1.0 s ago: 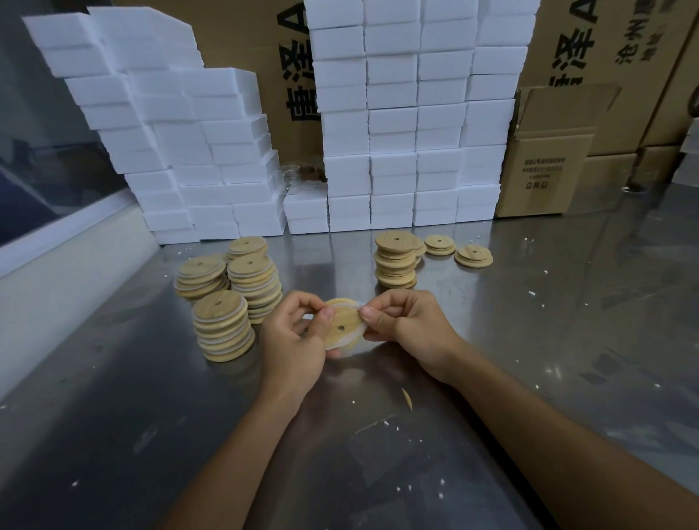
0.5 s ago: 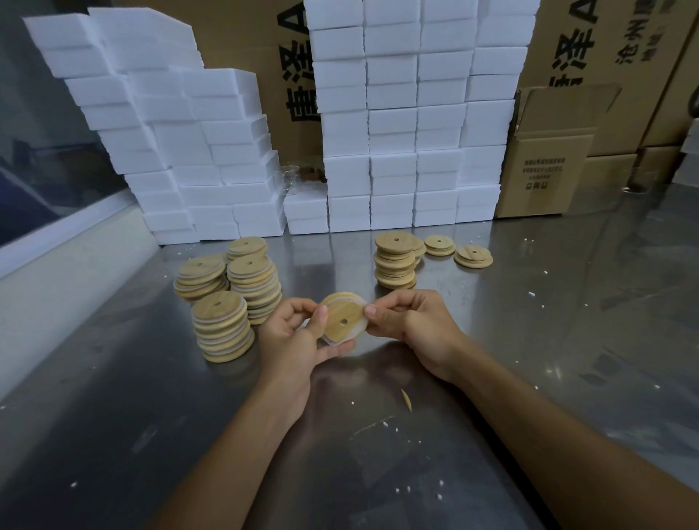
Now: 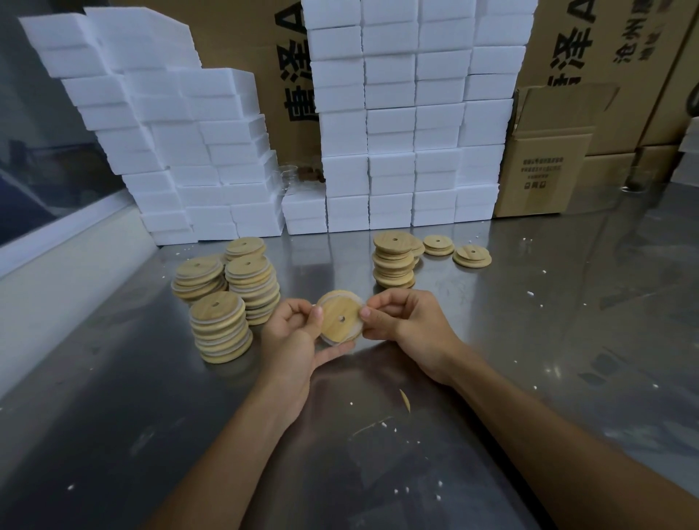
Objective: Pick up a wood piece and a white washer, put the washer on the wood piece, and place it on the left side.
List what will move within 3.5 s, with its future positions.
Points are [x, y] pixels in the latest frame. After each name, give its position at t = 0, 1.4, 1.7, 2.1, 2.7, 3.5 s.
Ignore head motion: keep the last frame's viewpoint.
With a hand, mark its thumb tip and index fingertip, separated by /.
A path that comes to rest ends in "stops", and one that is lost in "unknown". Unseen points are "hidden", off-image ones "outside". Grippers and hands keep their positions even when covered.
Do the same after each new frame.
round wooden disc with center hole: [341, 317] [334, 320] [335, 320] [337, 323] [353, 316] [222, 289]
translucent white ring washer: [342, 317] [338, 321] [338, 320] [339, 323] [353, 316] [222, 293]
left hand: [319, 310]/[316, 316] [321, 310]/[317, 309] [323, 315]/[312, 316] [324, 324]/[319, 313] [328, 322]/[330, 330] [238, 310]/[253, 294]
right hand: [361, 312]/[362, 313] [357, 325]/[358, 329] [360, 319]/[359, 324] [363, 324]/[360, 324] [370, 300]/[367, 302] [374, 296]/[364, 306]

